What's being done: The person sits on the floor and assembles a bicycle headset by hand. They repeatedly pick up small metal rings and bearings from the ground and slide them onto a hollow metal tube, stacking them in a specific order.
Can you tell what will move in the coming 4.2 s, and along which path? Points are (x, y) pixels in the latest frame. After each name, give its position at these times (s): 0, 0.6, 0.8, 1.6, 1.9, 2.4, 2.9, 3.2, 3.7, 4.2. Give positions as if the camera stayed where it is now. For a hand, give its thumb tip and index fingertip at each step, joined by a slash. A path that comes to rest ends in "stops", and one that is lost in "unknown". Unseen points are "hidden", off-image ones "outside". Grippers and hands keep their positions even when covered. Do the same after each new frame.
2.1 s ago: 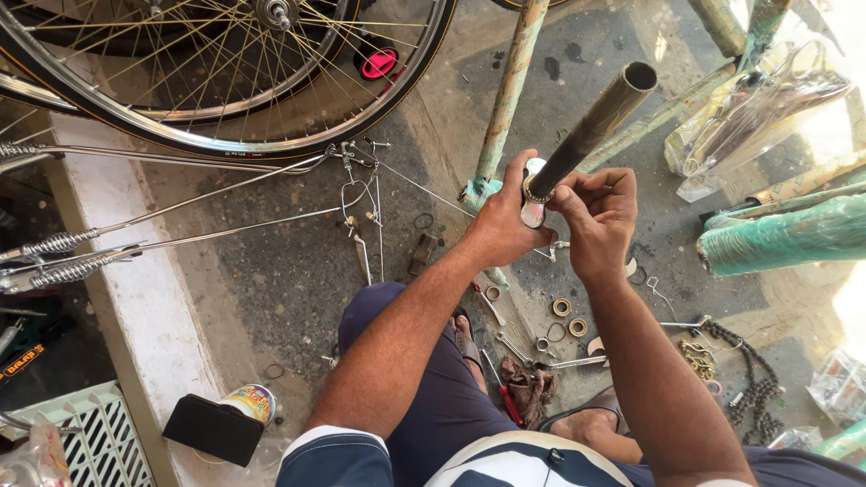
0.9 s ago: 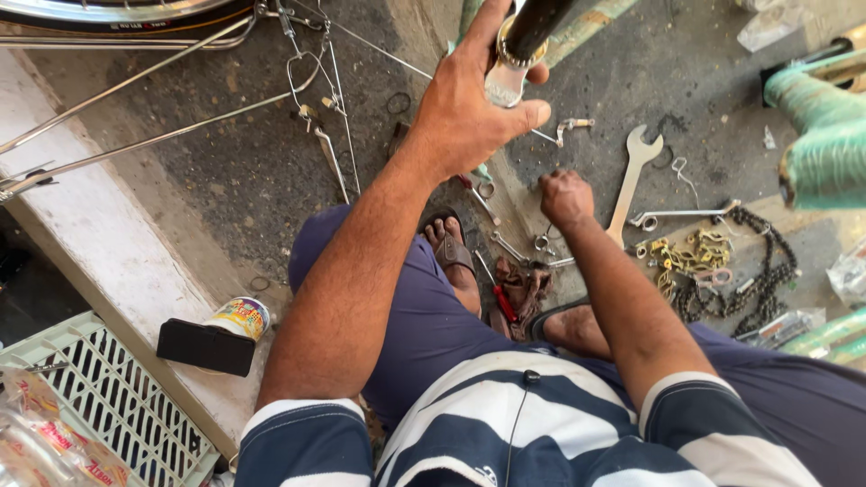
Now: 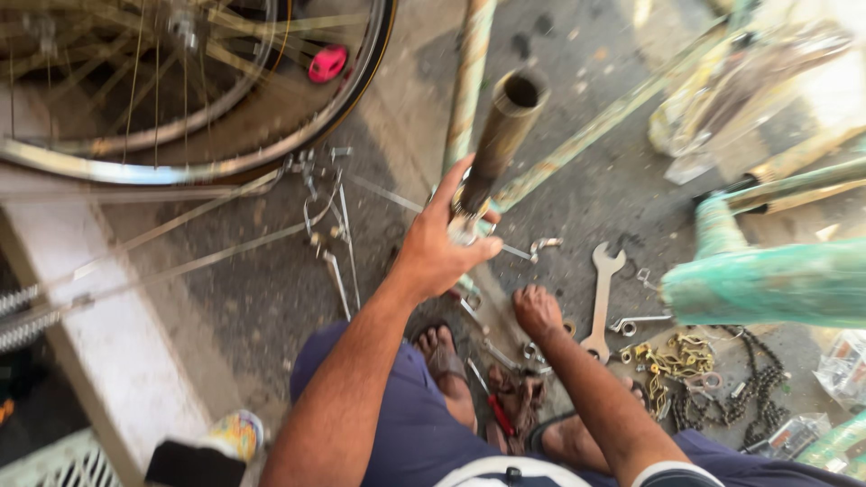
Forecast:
bicycle fork with hollow metal steerer tube: (490, 162) (470, 173) (472, 173) (487, 169) (484, 168) (498, 162) (511, 166) (515, 168) stops
left hand: (495, 245)/(469, 156) (497, 247)/(478, 168) (495, 248)/(478, 172) (495, 252)/(465, 166) (494, 254)/(462, 169) (495, 251)/(468, 163) (493, 257)/(471, 167) stops
right hand: (522, 302)/(523, 298) (515, 304)/(519, 301) (514, 307)/(518, 305) (515, 302)/(519, 301) (516, 302)/(518, 298) (507, 289)/(512, 284) (490, 227)/(503, 213) (486, 228)/(505, 223) (495, 221)/(528, 208) (494, 225)/(527, 211)

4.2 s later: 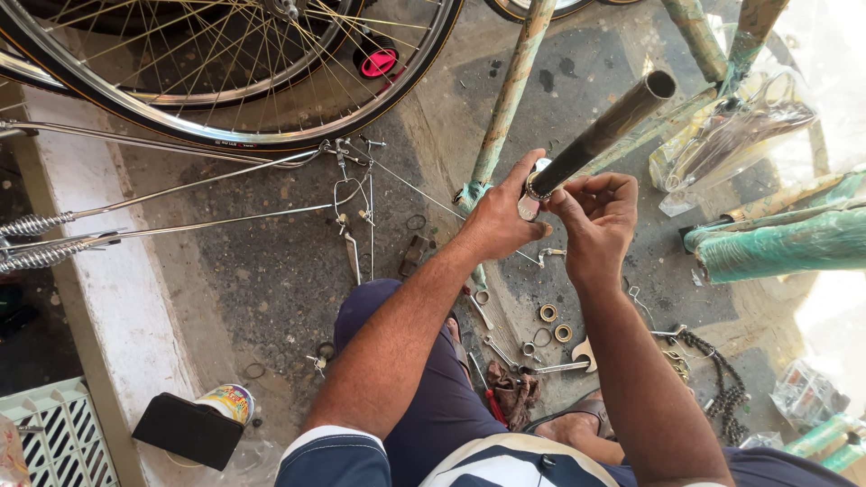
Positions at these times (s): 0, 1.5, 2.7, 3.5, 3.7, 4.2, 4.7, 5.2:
bicycle fork with hollow metal steerer tube: (582, 149) (580, 145) (580, 144) (546, 154) (526, 149) (538, 131) (560, 137) (570, 134)
left hand: (548, 234)/(540, 149) (550, 229)/(539, 143) (553, 229)/(540, 142) (555, 206)/(541, 139) (554, 178)/(539, 145) (560, 172)/(544, 111) (569, 187)/(552, 117) (561, 195)/(551, 130)
right hand: (560, 195)/(590, 186) (565, 192)/(589, 183) (564, 193)/(589, 180) (576, 238)/(588, 232) (573, 277)/(572, 271) (554, 289)/(550, 288) (544, 289)/(544, 289) (539, 295)/(540, 291)

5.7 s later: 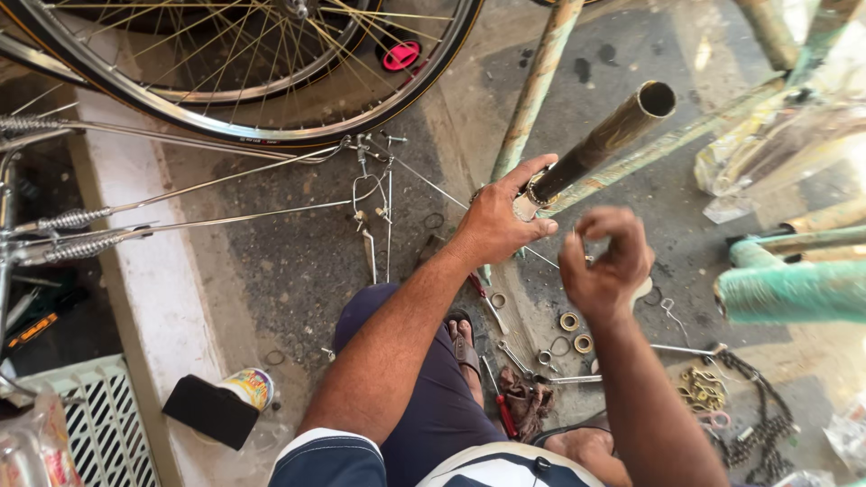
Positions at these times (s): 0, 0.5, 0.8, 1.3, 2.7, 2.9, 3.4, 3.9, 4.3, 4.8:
bicycle fork with hollow metal steerer tube: (582, 160) (585, 171) (589, 173) (587, 172) (553, 171) (580, 156) (557, 159) (558, 160) (575, 166) (583, 175)
left hand: (552, 229)/(552, 153) (540, 238)/(547, 168) (540, 244)/(547, 170) (543, 245)/(545, 171) (553, 205)/(534, 156) (547, 211)/(535, 161) (540, 212)/(527, 164) (542, 214)/(528, 169) (550, 218)/(538, 170) (547, 227)/(542, 177)
right hand: (572, 234)/(590, 238) (546, 221)/(560, 229) (548, 229)/(559, 241) (553, 237)/(554, 243) (499, 310)/(493, 310) (493, 315)/(490, 314) (495, 327)/(495, 318) (493, 328)/(490, 313) (549, 260)/(556, 259) (560, 208)/(575, 216)

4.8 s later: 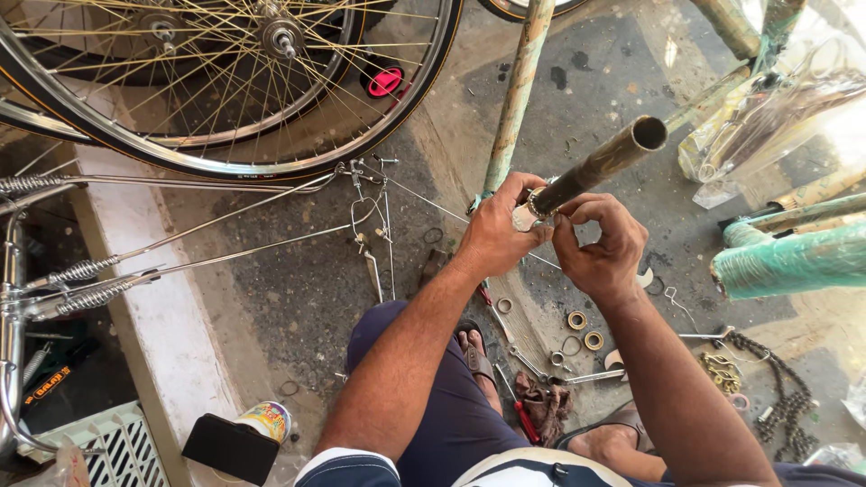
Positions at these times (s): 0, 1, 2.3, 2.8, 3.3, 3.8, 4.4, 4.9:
bicycle fork with hollow metal steerer tube: (579, 179) (552, 173) (574, 177) (579, 177) (580, 185) (579, 179) (552, 163) (559, 170)
left hand: (549, 232)/(539, 184) (546, 212)/(538, 171) (554, 211)/(549, 173) (550, 217)/(544, 182) (551, 221)/(544, 192) (551, 218)/(544, 187) (545, 198)/(540, 159) (547, 202)/(543, 164)
right hand: (561, 214)/(577, 220) (580, 271)/(580, 266) (542, 291)/(538, 283) (563, 255)/(581, 252) (552, 216)/(572, 222) (557, 213)/(583, 213) (561, 279)/(559, 275) (523, 290)/(520, 286)

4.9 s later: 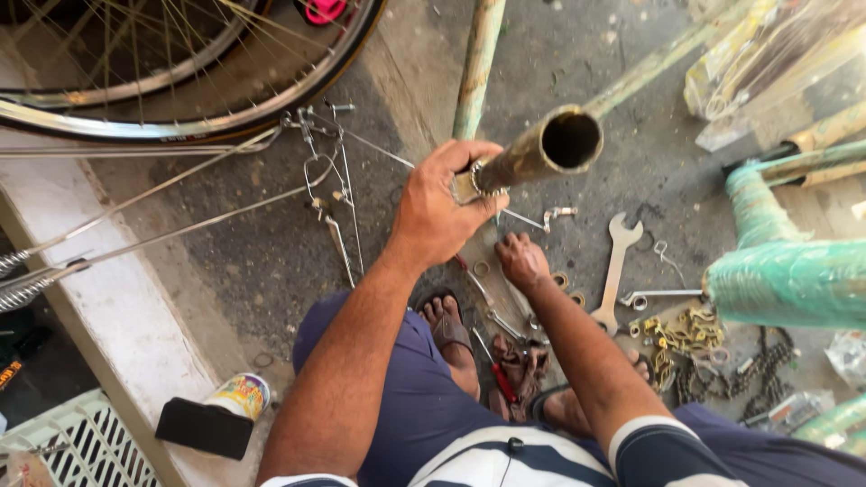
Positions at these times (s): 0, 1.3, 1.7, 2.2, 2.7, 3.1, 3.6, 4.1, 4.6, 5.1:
bicycle fork with hollow metal steerer tube: (517, 162) (531, 176) (530, 178) (530, 177) (533, 171) (497, 135) (483, 133) (474, 166) (487, 169) (530, 164)
left hand: (503, 201)/(497, 156) (511, 221)/(507, 180) (504, 222)/(502, 185) (507, 226)/(502, 186) (508, 222)/(505, 182) (491, 197)/(478, 146) (493, 182)/(484, 147) (495, 192)/(488, 159) (495, 202)/(491, 162) (513, 210)/(511, 169)
right hand: (504, 256)/(501, 252) (519, 218)/(541, 226) (512, 218)/(534, 231) (520, 216)/(547, 222) (527, 215)/(560, 209) (566, 214)/(576, 210) (543, 238)/(536, 226) (521, 246)/(520, 242) (521, 254)/(520, 242) (542, 209)/(567, 209)

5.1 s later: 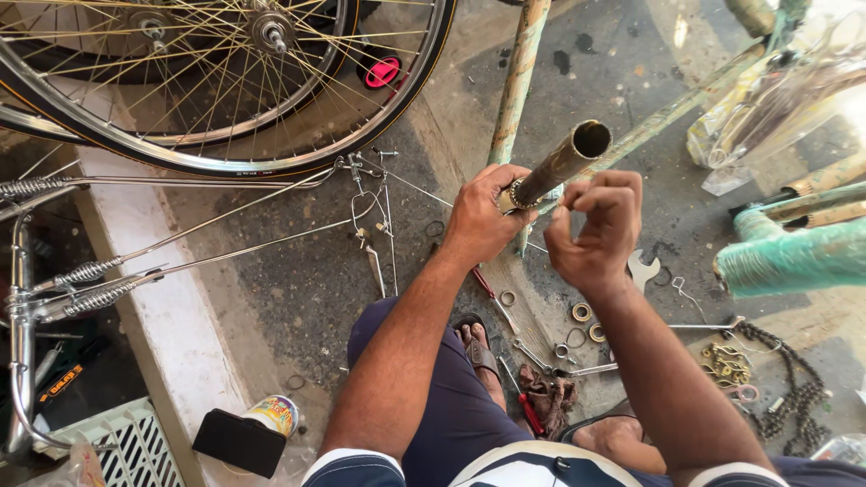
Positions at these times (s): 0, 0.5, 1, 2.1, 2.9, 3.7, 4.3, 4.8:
bicycle fork with hollow metal steerer tube: (548, 173) (557, 182) (556, 181) (557, 156) (525, 163) (524, 156) (502, 139) (538, 177)
brass-coloured headset ring: (580, 311) (580, 311) (580, 311) hidden (584, 287) (583, 281) (521, 343) (521, 343)
left hand: (533, 214)/(531, 177) (532, 219)/(534, 188) (531, 219)/(533, 188) (534, 205)/(529, 162) (538, 176)/(525, 157) (527, 190)/(521, 155) (518, 164)/(509, 116) (523, 221)/(520, 184)
right hand: (560, 207)/(583, 201) (555, 212)/(568, 210) (552, 223)/(556, 230) (554, 259)/(572, 249) (579, 305)/(581, 304) (590, 300)/(596, 284) (516, 276)/(520, 262) (561, 275)/(574, 272)

